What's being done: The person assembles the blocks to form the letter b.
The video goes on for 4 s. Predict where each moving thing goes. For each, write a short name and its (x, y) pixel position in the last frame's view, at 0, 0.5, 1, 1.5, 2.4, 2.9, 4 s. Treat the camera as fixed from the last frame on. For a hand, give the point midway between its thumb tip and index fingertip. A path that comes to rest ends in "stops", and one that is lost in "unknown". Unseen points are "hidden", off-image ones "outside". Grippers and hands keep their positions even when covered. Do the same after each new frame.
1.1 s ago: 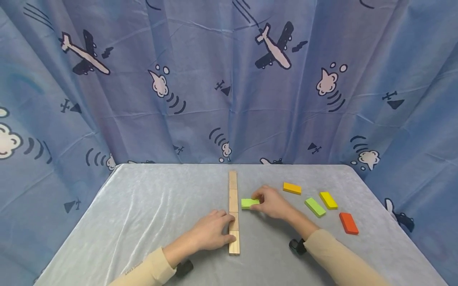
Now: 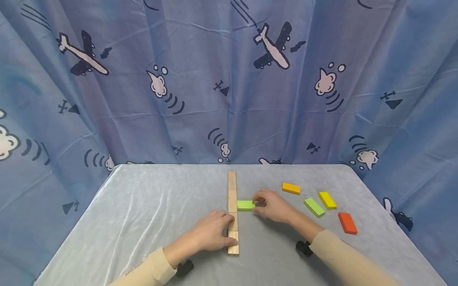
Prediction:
light green block: (314, 207) (314, 207) (314, 207) (313, 207) (306, 206) (293, 206) (266, 208)
right hand: (260, 205) (282, 207) (305, 202) (317, 202) (310, 206) (297, 205) (270, 207)

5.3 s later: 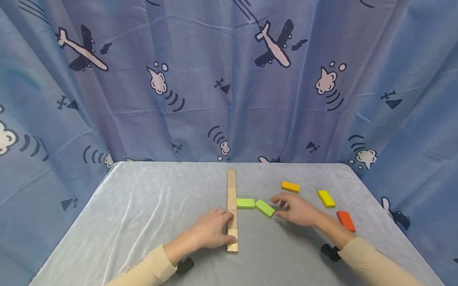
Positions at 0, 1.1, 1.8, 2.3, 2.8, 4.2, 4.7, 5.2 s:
red block: (346, 221) (346, 221) (346, 221) (341, 221) (325, 220) (284, 223) (279, 225) (277, 226)
right hand: (280, 207) (331, 214) (348, 219) (344, 219) (328, 218) (288, 221) (283, 224) (281, 225)

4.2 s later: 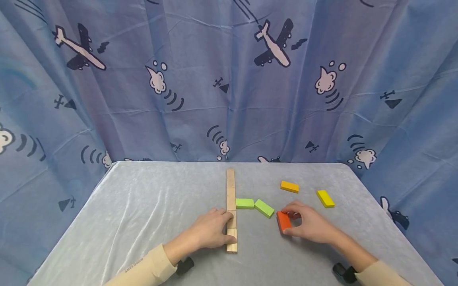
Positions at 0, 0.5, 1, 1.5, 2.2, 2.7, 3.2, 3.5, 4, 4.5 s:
right hand: (288, 221) (283, 224) (281, 225) (286, 218) (309, 198) (322, 191) (324, 194) (328, 197) (327, 204) (325, 206)

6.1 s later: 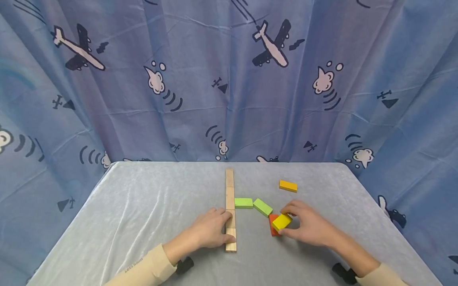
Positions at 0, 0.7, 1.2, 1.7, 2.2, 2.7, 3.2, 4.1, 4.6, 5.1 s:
yellow block: (282, 222) (269, 232) (264, 237) (264, 241) stops
right hand: (286, 223) (273, 232) (269, 239) (268, 245) (274, 241) (276, 240) (283, 219) (295, 183) (299, 182) (299, 186)

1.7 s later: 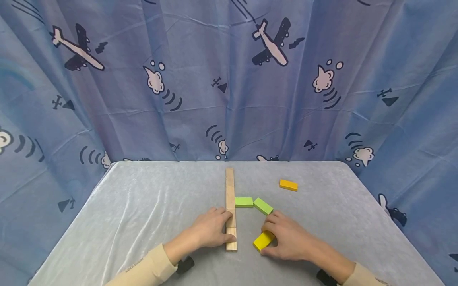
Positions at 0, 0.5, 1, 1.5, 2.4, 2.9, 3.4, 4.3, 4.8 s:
orange block: (288, 185) (288, 185) (288, 185) (288, 185) (288, 185) (288, 185) (288, 185) (283, 192) (278, 200)
right hand: (268, 244) (274, 240) (276, 239) (284, 218) (295, 183) (299, 181) (300, 185) (295, 193) (290, 200)

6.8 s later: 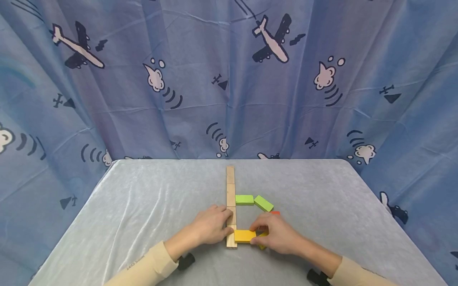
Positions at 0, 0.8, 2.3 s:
right hand: (256, 236) (259, 241) (281, 243)

